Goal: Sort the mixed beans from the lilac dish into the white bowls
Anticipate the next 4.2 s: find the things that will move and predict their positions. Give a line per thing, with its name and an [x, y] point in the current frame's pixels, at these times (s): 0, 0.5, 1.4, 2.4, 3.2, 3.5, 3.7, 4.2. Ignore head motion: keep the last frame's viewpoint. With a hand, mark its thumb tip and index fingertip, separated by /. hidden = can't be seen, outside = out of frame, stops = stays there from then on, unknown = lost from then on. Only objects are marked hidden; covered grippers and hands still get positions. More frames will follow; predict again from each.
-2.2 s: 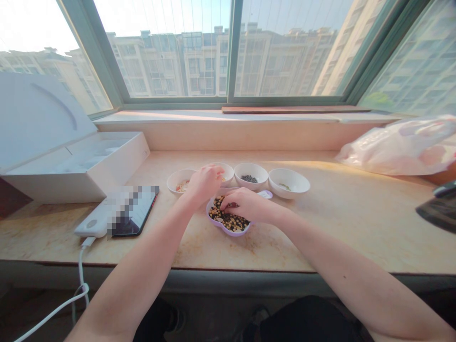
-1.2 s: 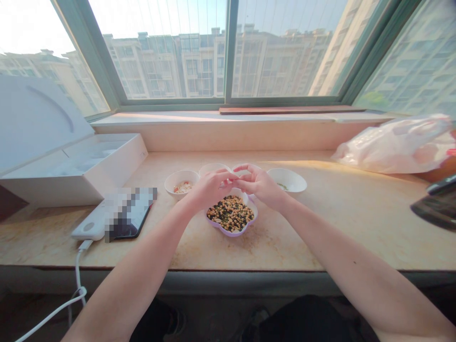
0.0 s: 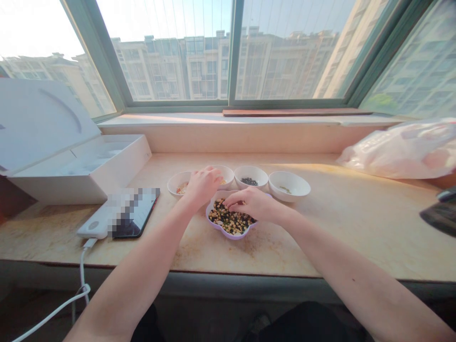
small bean: [228, 208] [239, 183] hidden hidden hidden hidden hidden hidden
left hand: [220, 177]/[221, 180] [235, 182]/[239, 184] [218, 176]/[220, 180] [218, 174]/[217, 182] [221, 180]/[226, 183] [221, 177]/[227, 180] [223, 179]/[225, 186] [222, 178]/[223, 184]
right hand: [231, 209]/[223, 211] [234, 180]/[234, 174] [239, 182]/[235, 179] [230, 227]/[230, 225] [229, 217]/[228, 218] [230, 216]/[227, 221] [229, 218]/[224, 217] [232, 218]/[229, 223]

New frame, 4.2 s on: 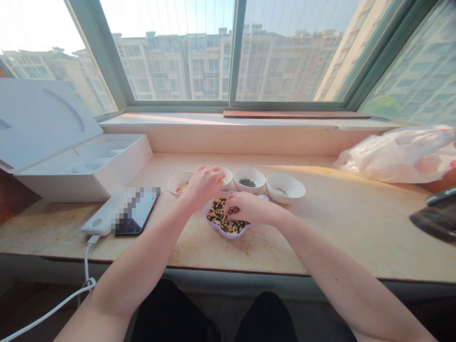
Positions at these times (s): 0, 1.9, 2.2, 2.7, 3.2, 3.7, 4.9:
small pale bean: hidden hidden hidden [233, 196] [233, 185] [204, 172] hidden
left hand: [221, 179]/[222, 185] [212, 171]/[212, 180] [214, 176]/[213, 185] [215, 175]/[214, 184] [237, 186]/[238, 192] [202, 171]/[208, 173] [199, 175]/[200, 179]

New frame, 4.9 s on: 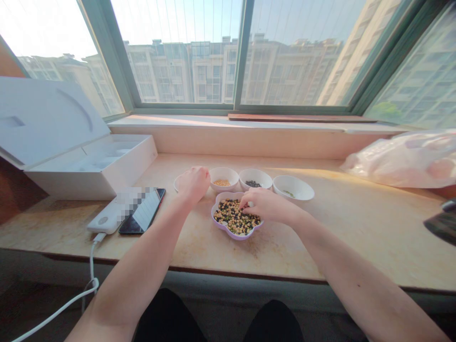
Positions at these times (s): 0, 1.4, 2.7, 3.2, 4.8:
small yellow bean: hidden hidden hidden [240, 205] [242, 186]
left hand: [205, 175]/[205, 180] [243, 214]/[246, 220] [223, 178]/[222, 180] [226, 178]/[225, 186] [241, 188]/[248, 187]
right hand: [244, 211]/[240, 214] [254, 179]/[253, 177] [251, 211]/[238, 211] [248, 207]/[240, 212] [240, 187]/[239, 172]

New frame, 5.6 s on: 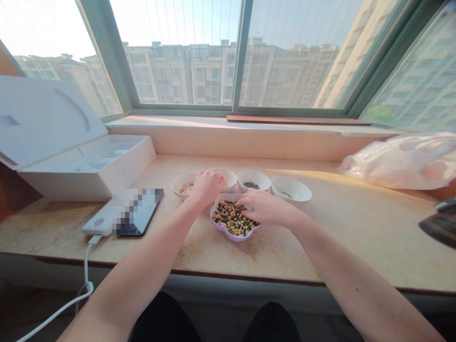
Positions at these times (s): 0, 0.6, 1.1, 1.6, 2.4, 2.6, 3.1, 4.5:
small yellow bean: hidden hidden [240, 210] [243, 191] hidden hidden hidden hidden
small yellow bean: hidden hidden hidden hidden hidden hidden [240, 215] [242, 190]
left hand: [221, 179]/[221, 187] [221, 179]/[220, 185] [222, 179]/[223, 186] [244, 192]/[249, 193] [219, 176]/[226, 174] [219, 176]/[225, 174] [221, 178]/[226, 175] [244, 188]/[246, 188]
right hand: [245, 212]/[240, 218] [245, 210]/[238, 216] [239, 210]/[243, 211] [240, 190]/[243, 194] unknown

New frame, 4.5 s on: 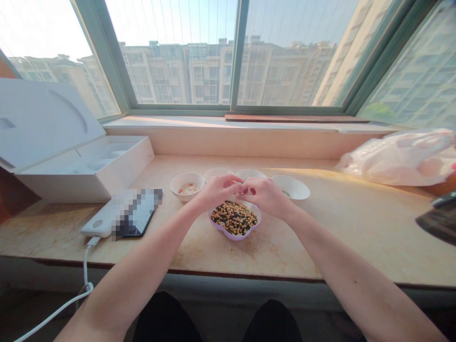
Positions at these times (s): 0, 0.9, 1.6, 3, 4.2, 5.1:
small yellow bean: hidden hidden hidden hidden [241, 208] [237, 184]
left hand: [242, 186]/[245, 187] [217, 177]/[222, 175] [220, 177]/[223, 177] [243, 184]/[245, 186] [220, 177]/[221, 181] [234, 182]/[239, 183]
right hand: [236, 196]/[238, 198] [232, 216]/[232, 212] [234, 215]/[231, 218] [240, 179]/[243, 194] [244, 209]/[240, 213] [238, 184]/[235, 178]

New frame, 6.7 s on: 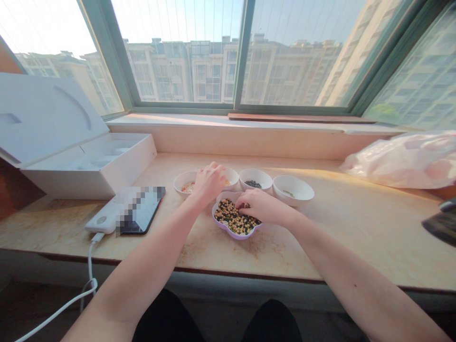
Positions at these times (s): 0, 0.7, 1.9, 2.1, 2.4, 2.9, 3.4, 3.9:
small yellow bean: hidden hidden hidden hidden [244, 207] [239, 200] [244, 182] [246, 183]
left hand: [223, 176]/[225, 172] [223, 177]/[225, 173] [221, 176]/[221, 184] [222, 176]/[222, 180] [223, 176]/[223, 178] [223, 174]/[224, 177] [243, 182]/[245, 186] [245, 186]/[247, 187]
right hand: [241, 209]/[237, 215] [243, 205]/[231, 208] [252, 208]/[244, 213] [249, 208]/[243, 214] [248, 208]/[242, 213] [245, 200]/[236, 204] [244, 182]/[251, 182] [243, 184]/[249, 180]

